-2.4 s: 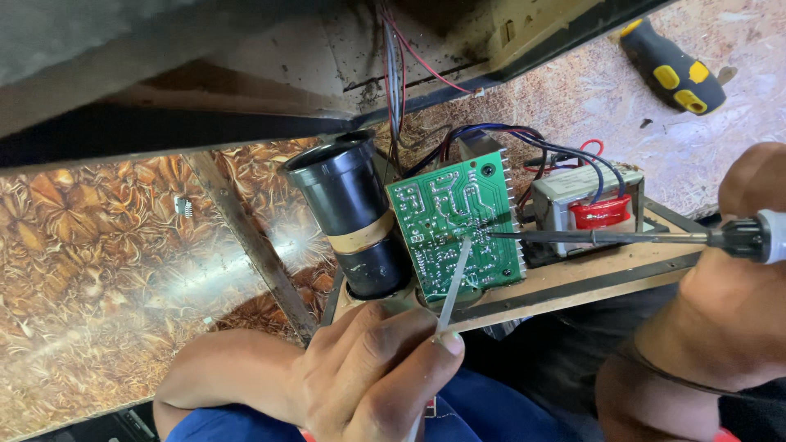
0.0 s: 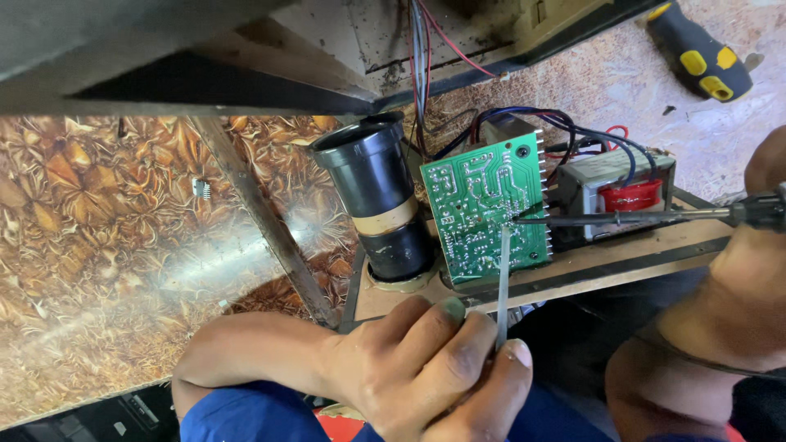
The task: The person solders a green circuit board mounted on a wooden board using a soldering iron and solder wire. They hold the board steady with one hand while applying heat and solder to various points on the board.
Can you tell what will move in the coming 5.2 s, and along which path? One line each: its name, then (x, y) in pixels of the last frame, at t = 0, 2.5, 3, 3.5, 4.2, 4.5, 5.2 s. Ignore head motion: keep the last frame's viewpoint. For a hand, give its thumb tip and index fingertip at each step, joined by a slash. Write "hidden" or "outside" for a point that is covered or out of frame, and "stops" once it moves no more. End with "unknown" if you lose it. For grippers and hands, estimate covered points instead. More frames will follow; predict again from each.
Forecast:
soldering iron: hidden hidden hidden (763, 214) outside outside (752, 223)
thin silvery solder strip: (504, 290) (509, 283) (510, 275) (517, 274) (522, 279) (528, 286) (534, 290)
left hand: (524, 358)/(518, 362) (524, 350)/(526, 348) (522, 343)/(531, 340) (529, 339)/(533, 344) (536, 346)/(533, 349) (537, 354)/(545, 356) (556, 362)/(551, 359)

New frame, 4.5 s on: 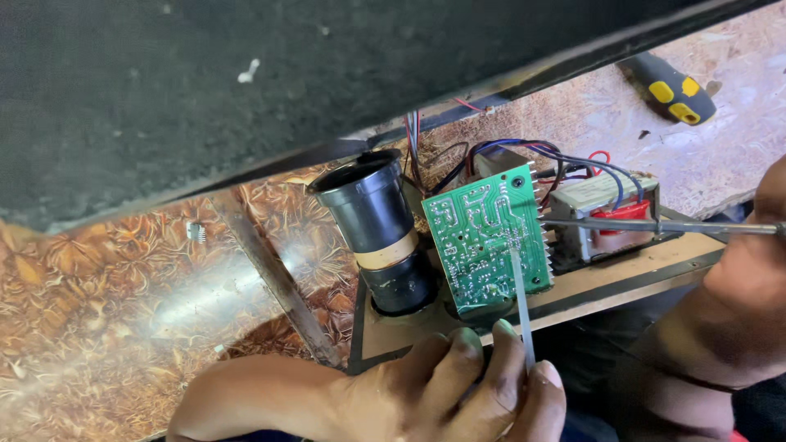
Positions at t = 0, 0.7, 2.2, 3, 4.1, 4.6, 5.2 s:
soldering iron: (749, 228) (718, 239) (715, 252) (683, 252) (678, 251) (714, 244) (711, 242)
thin silvery solder strip: (523, 312) (530, 316) (485, 311) (487, 302) (490, 301) (509, 305) (509, 305)
left hand: (539, 377)/(546, 379) (557, 383)/(551, 382) (491, 388)/(491, 368) (489, 380)/(499, 358) (487, 376)/(507, 352) (497, 403)/(508, 359) (523, 372)/(519, 364)
right hand: (730, 217)/(740, 251) (731, 201)/(720, 242) (753, 232)/(772, 259) (699, 245)/(755, 258) (777, 219)/(750, 260) outside unknown

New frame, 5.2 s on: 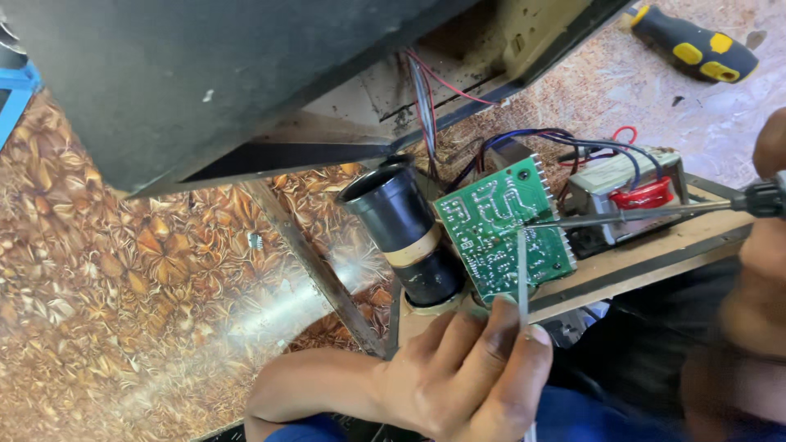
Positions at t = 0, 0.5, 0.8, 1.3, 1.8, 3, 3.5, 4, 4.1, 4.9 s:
soldering iron: (755, 211) (756, 209) (758, 210) (758, 210) outside hidden hidden (732, 227) (739, 223) outside
thin silvery solder strip: (523, 290) (522, 287) (526, 287) (526, 286) (531, 294) (504, 298) (506, 294) (512, 298) (512, 297) (437, 294)
left hand: (540, 351)/(533, 344) (549, 339)/(535, 340) (548, 338)/(533, 344) (545, 336)/(534, 345) (555, 351)/(540, 358) (515, 368)/(541, 333) (519, 376)/(530, 342) (520, 367)/(524, 347) (520, 372)/(525, 347) (461, 339)/(476, 310)

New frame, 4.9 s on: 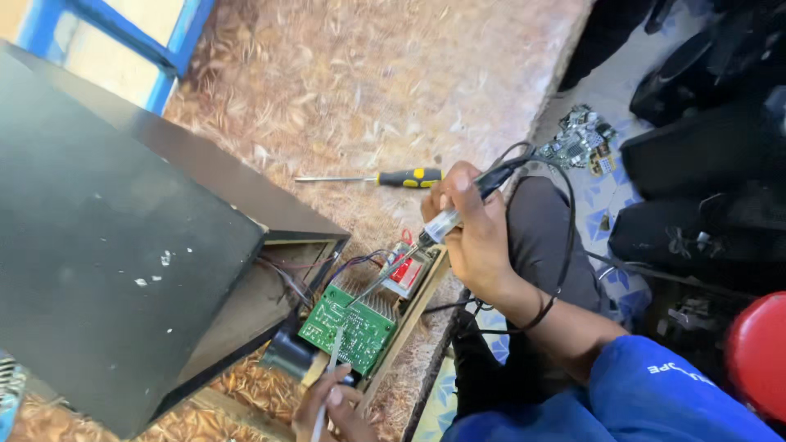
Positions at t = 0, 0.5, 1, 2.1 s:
soldering iron: (437, 230) (608, 275) (563, 260) (397, 203)
thin silvery solder strip: (330, 374) (295, 351) outside (272, 349)
left hand: (334, 390)/(348, 369) (304, 367)/(306, 344) outside (316, 342)/(320, 338)
right hand: (464, 183)/(457, 209) (651, 279)/(632, 281) (655, 295)/(615, 258) (405, 253)/(403, 219)

